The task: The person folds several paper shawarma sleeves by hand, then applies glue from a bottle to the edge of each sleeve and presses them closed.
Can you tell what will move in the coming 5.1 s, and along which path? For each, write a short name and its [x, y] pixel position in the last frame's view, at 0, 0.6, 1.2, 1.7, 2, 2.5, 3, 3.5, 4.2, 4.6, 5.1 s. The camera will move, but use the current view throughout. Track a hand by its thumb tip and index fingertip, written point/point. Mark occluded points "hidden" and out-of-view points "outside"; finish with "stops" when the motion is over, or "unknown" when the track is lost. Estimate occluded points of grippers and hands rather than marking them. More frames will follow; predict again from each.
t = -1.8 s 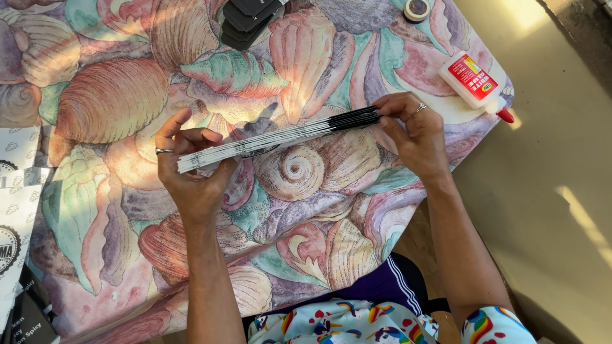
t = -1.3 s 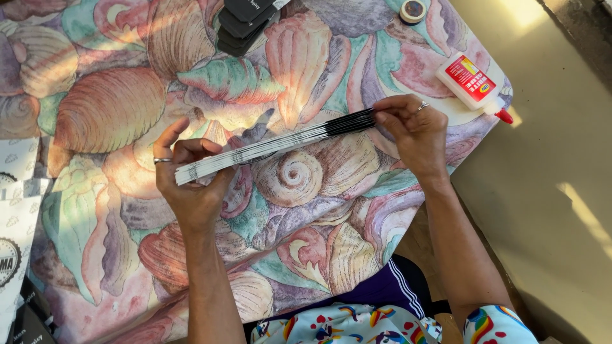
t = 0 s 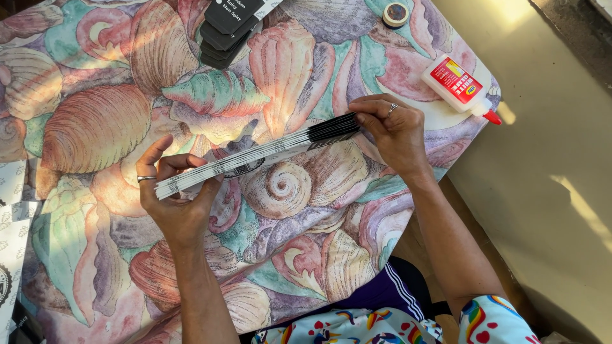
stack of folded shawarma sleeves: [258, 156] [255, 155] [257, 158] [264, 180] [333, 311] [356, 321] [381, 331] [330, 339] [366, 330] [358, 307] [260, 219]
left hand: [223, 169]/[168, 138] [221, 165]/[172, 138] [225, 176]/[173, 139] [222, 198]/[176, 160] outside/[326, 271] outside [386, 339]/[367, 334] [308, 309]/[295, 313] [353, 311]/[345, 319] [347, 297]/[342, 296] [185, 277]/[134, 249]
right hand: [356, 111]/[350, 107] [361, 114]/[342, 103] [335, 149]/[336, 88] [366, 149]/[370, 135] [419, 293]/[419, 237] outside/[406, 312] [403, 339]/[400, 321] [445, 272]/[444, 254] [374, 326]/[368, 301] [366, 314]/[348, 280] [366, 161]/[366, 145]

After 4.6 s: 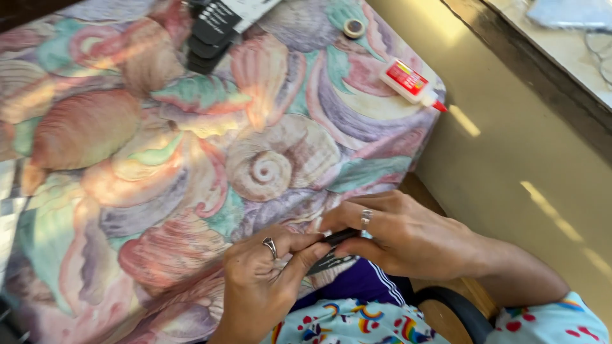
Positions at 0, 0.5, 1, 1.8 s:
stack of folded shawarma sleeves: [333, 250] [245, 189] [251, 201] [241, 207]
left hand: [324, 245]/[319, 245] [177, 248]/[131, 218] [219, 231]/[196, 209] [210, 232]/[193, 209]
right hand: [339, 250]/[323, 228] [334, 137]/[333, 122] [300, 172]/[291, 143] [295, 177]/[284, 167]

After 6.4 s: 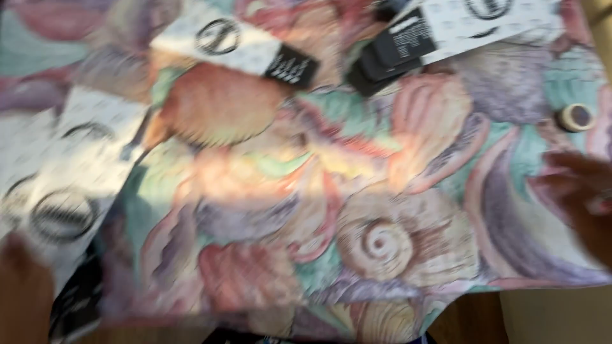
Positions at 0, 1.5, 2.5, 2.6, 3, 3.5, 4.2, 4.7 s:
fanned pile of shawarma sleeves: [53, 215] outside outside outside outside outside outside outside
white and black shawarma sleeve: hidden [305, 173] [297, 183] [296, 180] [296, 180] [367, 129] [377, 125] [377, 125]
white and black shawarma sleeve: hidden [156, 280] [156, 280] [156, 280] [156, 280] [169, 276] [280, 221] [343, 190]
left hand: [14, 238]/[27, 245] [355, 277]/[346, 260] [349, 265]/[347, 263] [347, 263]/[347, 262] [344, 268]/[352, 260] [229, 325]/[214, 271] [255, 249]/[234, 222] [203, 281]/[186, 244]
right hand: [543, 179]/[540, 179] [356, 278]/[355, 264] [362, 258]/[365, 252] [357, 258]/[360, 254] [355, 257]/[340, 247] [421, 188]/[402, 176] [348, 289]/[334, 259] [395, 263]/[392, 232]

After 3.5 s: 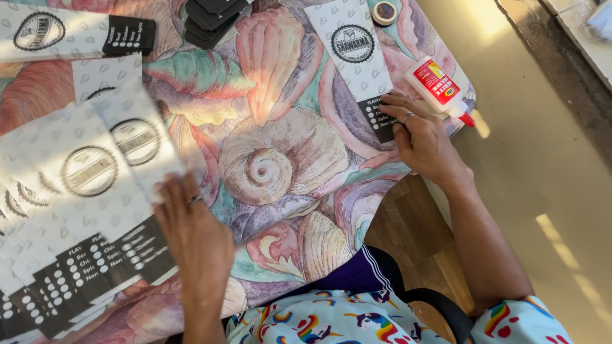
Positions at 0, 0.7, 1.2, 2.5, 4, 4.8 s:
fanned pile of shawarma sleeves: [62, 210] [41, 228] stops
white and black shawarma sleeve: [361, 69] [375, 72] stops
white and black shawarma sleeve: [145, 164] [249, 124] [316, 108] [283, 108] [284, 113] [344, 88]
white and black shawarma sleeve: hidden [174, 165] [173, 158] [182, 152] stops
left hand: [199, 222]/[189, 172] [227, 157]/[213, 132] [178, 177]/[166, 145] [315, 190]/[315, 191] [331, 180]/[314, 158] [367, 162]/[366, 117]
right hand: [397, 124]/[381, 110] [308, 204]/[299, 173] [360, 192]/[359, 159] [326, 182]/[327, 182] [332, 174]/[334, 167] [399, 138]/[395, 124]

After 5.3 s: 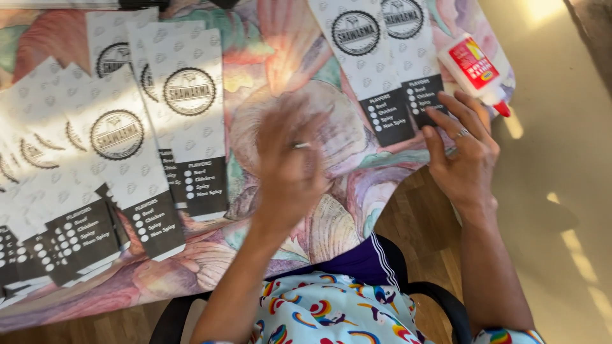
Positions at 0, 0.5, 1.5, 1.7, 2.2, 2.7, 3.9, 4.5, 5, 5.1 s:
white and black shawarma sleeve: [193, 118] [276, 97] [287, 86] [289, 86] [290, 86] [291, 86] [325, 73] stops
white and black shawarma sleeve: [155, 110] [155, 110] [155, 110] [155, 110] [155, 110] [155, 110] [262, 92] [272, 93] stops
left hand: [310, 145]/[326, 111] [288, 137]/[285, 110] [318, 181]/[317, 170] [324, 181]/[321, 172] [318, 167]/[317, 166] [310, 171]/[315, 160] [303, 171]/[310, 137] [309, 181]/[303, 175] [300, 170]/[299, 170] [294, 172]/[300, 170]
right hand: [429, 125]/[428, 108] [301, 192]/[299, 160] [331, 178]/[333, 163] [332, 171]/[333, 166] [329, 162]/[337, 164] [341, 157]/[337, 156] [338, 161]/[332, 149] [314, 178]/[317, 172] [316, 167]/[322, 166] [317, 166]/[320, 165]

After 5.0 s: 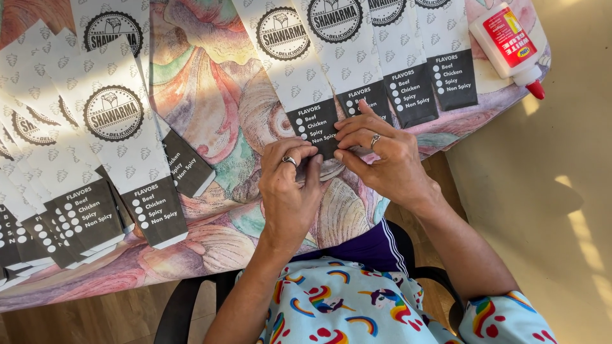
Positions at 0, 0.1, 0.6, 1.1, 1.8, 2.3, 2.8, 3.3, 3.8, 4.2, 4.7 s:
white and black shawarma sleeve: [126, 140] [126, 140] [162, 121] [223, 96] [157, 76] [186, 88] [189, 84] stops
white and black shawarma sleeve: [113, 33] [113, 33] [113, 33] [178, 56] [218, 99] [235, 81] [238, 85] [238, 84] [243, 83] [249, 81] [253, 82]
left hand: [316, 153]/[315, 153] [310, 155]/[316, 152] [239, 163]/[234, 125] [235, 149]/[219, 116] [214, 151]/[188, 123] [225, 173]/[223, 150] [280, 185]/[275, 177] [273, 173]/[271, 177] [268, 178]/[268, 172] [279, 177]/[292, 154] [218, 180]/[221, 149]
right hand: [334, 149]/[341, 148] [336, 148]/[339, 148] [336, 151]/[324, 148] [338, 152]/[321, 151] [291, 181]/[266, 172] [266, 195]/[259, 160] [284, 184]/[282, 171] [285, 170]/[290, 173] [303, 167]/[291, 164] [324, 153]/[322, 139] [302, 165]/[295, 155]

